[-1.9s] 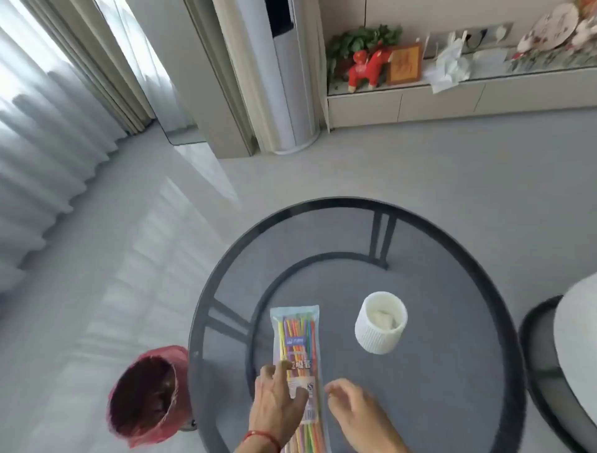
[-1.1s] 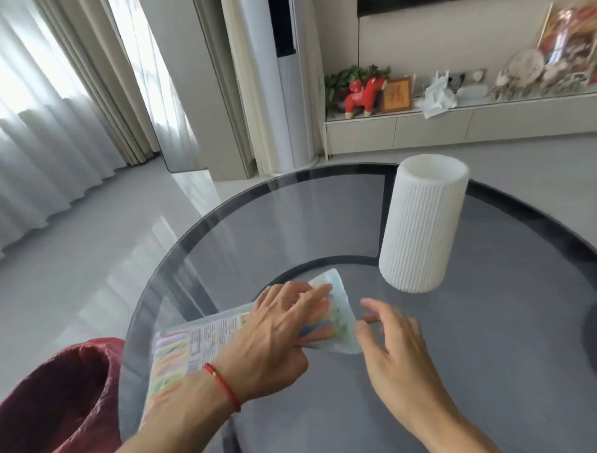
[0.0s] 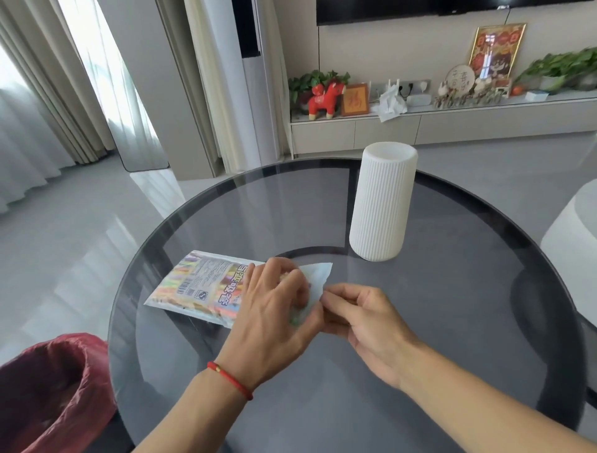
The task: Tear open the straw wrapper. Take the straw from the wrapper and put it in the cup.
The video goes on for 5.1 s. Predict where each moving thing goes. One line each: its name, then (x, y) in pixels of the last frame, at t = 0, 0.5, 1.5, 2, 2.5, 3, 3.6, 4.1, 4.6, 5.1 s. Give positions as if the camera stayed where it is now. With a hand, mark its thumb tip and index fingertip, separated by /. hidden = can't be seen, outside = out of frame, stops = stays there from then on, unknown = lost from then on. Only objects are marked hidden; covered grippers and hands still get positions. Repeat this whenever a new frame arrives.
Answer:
clear plastic straw packet: (235, 293) (232, 297) (229, 293) (224, 302) (210, 310) (201, 309) (201, 319) (190, 326) (204, 321) (203, 319)
bunch of purple, green and yellow straws: hidden hidden hidden (320, 292) (331, 278) (340, 283) (371, 267) (423, 224) (493, 196) (482, 95)
left hand: (319, 305)/(300, 304) (315, 313)/(307, 315) (290, 319)/(290, 270) (284, 316)/(282, 273) (318, 337)/(293, 264) (309, 293)/(303, 288) (312, 303)/(305, 295) (309, 315)/(302, 311) (325, 310)/(323, 300) (324, 313)/(324, 296)
right hand: (322, 296)/(309, 303) (312, 321)/(319, 330) (309, 308)/(304, 289) (342, 282)/(344, 274) (374, 257)/(377, 257) (384, 238)/(378, 259) (345, 259)/(337, 276) (403, 221)/(412, 247) (458, 182)/(444, 202) (438, 104)/(420, 126)

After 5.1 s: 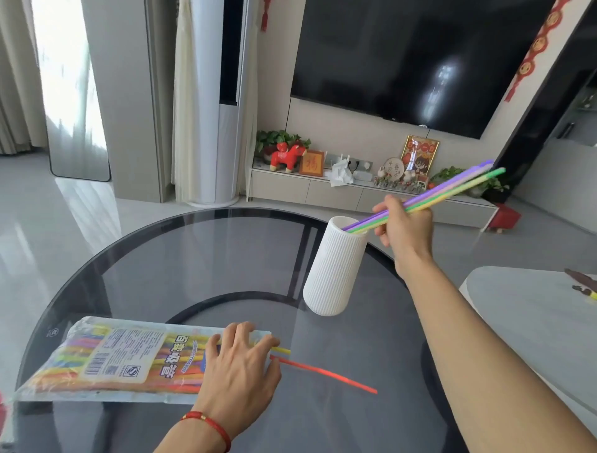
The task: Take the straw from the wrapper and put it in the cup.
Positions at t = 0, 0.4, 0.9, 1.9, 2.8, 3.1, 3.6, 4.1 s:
clear plastic straw packet: (151, 361) (151, 361) (155, 361) (161, 348) (142, 370) (140, 371) (135, 374) (134, 375)
bunch of purple, green and yellow straws: (415, 203) (364, 222) stops
bunch of yellow, red and blue straws: hidden hidden hidden (268, 369) (318, 337) (330, 333) (364, 322) (352, 296)
left hand: (276, 362)/(278, 345) (278, 356)/(269, 331) (250, 435)/(253, 318) (201, 376)/(267, 317) (269, 372)/(259, 339) (271, 353)/(260, 354) (264, 365)/(259, 355) (269, 365)/(262, 361)
right hand: (387, 201)/(373, 213) (399, 205)/(396, 204) (334, 388)/(342, 385) (283, 355)/(278, 355) (363, 327)/(358, 319) (360, 315)/(357, 307) (343, 303)/(332, 319) (331, 296)/(333, 314)

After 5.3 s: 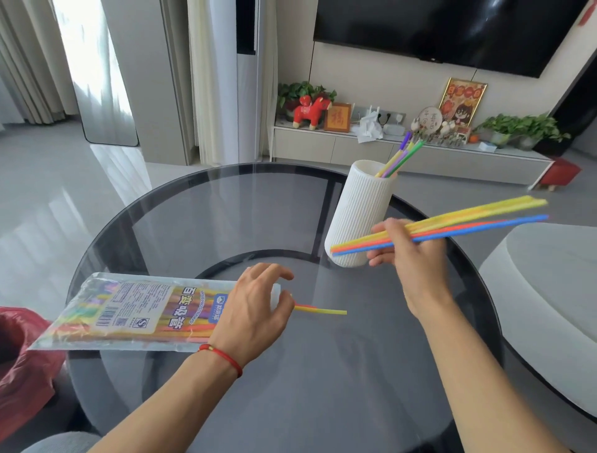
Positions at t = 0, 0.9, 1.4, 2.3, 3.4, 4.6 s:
clear plastic straw packet: (162, 315) (158, 313) (161, 315) (169, 286) (168, 307) (155, 322)
bunch of yellow, red and blue straws: (434, 230) (383, 164) (389, 163) stops
bunch of orange, red and yellow straws: hidden hidden hidden (277, 303) (290, 285) (375, 262)
left hand: (286, 292)/(292, 279) (282, 293)/(286, 283) (269, 374)/(272, 270) (237, 325)/(277, 274) (239, 338)/(276, 266) (283, 309)/(275, 302)
right hand: (390, 223)/(377, 232) (383, 136)/(389, 138) (376, 230)/(369, 239) (296, 297)/(289, 297) (342, 286)/(340, 277) (351, 258)/(340, 271)

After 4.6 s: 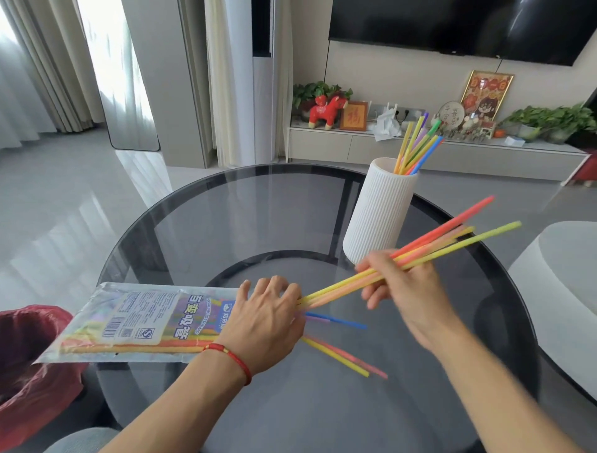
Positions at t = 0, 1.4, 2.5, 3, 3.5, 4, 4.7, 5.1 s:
clear plastic straw packet: (175, 322) (173, 326) (166, 327) (180, 316) (185, 313) (177, 315) (177, 324) (169, 328)
bunch of orange, red and yellow straws: (396, 263) (488, 89) (408, 162) stops
bunch of purple, pink, yellow and blue straws: (322, 336) (322, 336) (322, 336) (322, 336) (313, 311) (313, 313) (351, 294) (379, 288)
left hand: (300, 311)/(293, 304) (300, 298)/(299, 281) (283, 375)/(290, 276) (279, 343)/(296, 275) (280, 343)/(303, 274) (314, 336)/(300, 300) (305, 303)/(298, 304) (306, 304)/(295, 307)
right hand: (371, 260)/(360, 273) (435, 123)/(428, 135) (418, 164)/(404, 165) (311, 332)/(315, 290) (309, 317)/(321, 320) (353, 313)/(370, 322) (317, 292)/(316, 286) (351, 269)/(344, 288)

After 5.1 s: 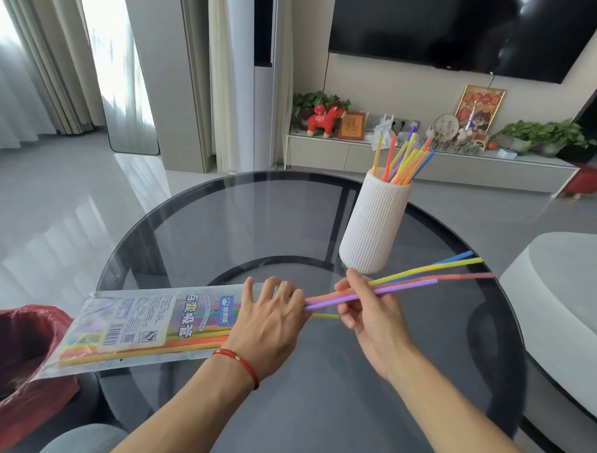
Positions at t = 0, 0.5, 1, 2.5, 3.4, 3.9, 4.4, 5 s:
clear plastic straw packet: (170, 328) (174, 327) (174, 326) (188, 311) (200, 299) (197, 302) (194, 305) (179, 305)
bunch of purple, pink, yellow and blue straws: (373, 290) (472, 202) (429, 245) (404, 170) stops
bunch of teal, yellow and purple straws: hidden (317, 316) (317, 316) (317, 316) (312, 310) (308, 312) (316, 319) (332, 288)
left hand: (303, 306)/(292, 310) (306, 318)/(302, 309) (310, 320)/(307, 307) (305, 306)/(312, 287) (264, 329)/(296, 281) (254, 327)/(289, 276) (310, 324)/(309, 302) (297, 304)/(284, 306)
right hand: (347, 273)/(341, 291) (418, 210)/(413, 238) (387, 263)/(385, 286) (425, 112)/(420, 123) (303, 324)/(309, 311) (315, 315)/(325, 332) (353, 329)/(357, 344) (352, 315)/(319, 297)

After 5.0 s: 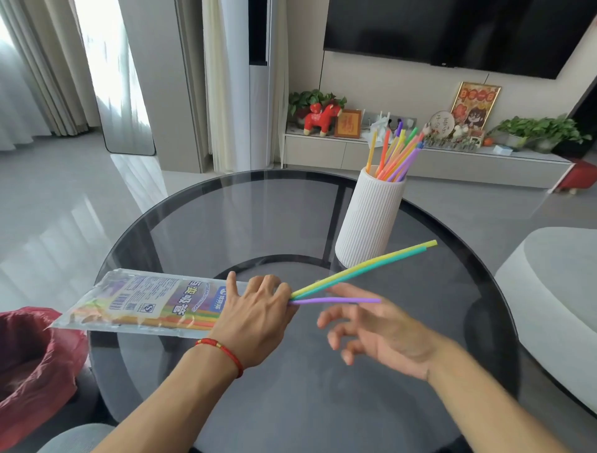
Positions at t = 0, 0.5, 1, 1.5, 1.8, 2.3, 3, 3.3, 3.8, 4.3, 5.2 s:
clear plastic straw packet: (175, 305) (181, 306) (179, 306) (194, 305) (193, 301) (191, 300) (194, 300) (198, 303) (224, 239) (212, 296) (181, 301)
bunch of teal, yellow and purple straws: (326, 285) (435, 209) (406, 239) (505, 158) (479, 94) (397, 152) (397, 169) stops
left hand: (293, 302)/(280, 303) (298, 322)/(296, 293) (299, 320)/(299, 295) (295, 297)/(306, 279) (292, 295)/(303, 279) (294, 294)/(300, 278) (295, 355)/(288, 273) (276, 367)/(292, 275) (283, 290)/(327, 254) (265, 331)/(309, 262) (305, 308)/(294, 296)
right hand: (346, 311)/(314, 294) (378, 231)/(384, 253) (370, 266)/(368, 281) (419, 172)/(406, 188) (421, 127)/(413, 142) (389, 111)/(398, 133) (414, 114)/(401, 109) (342, 284)/(334, 292) (327, 291)/(307, 301) (322, 291)/(314, 291) (343, 292)/(339, 285)

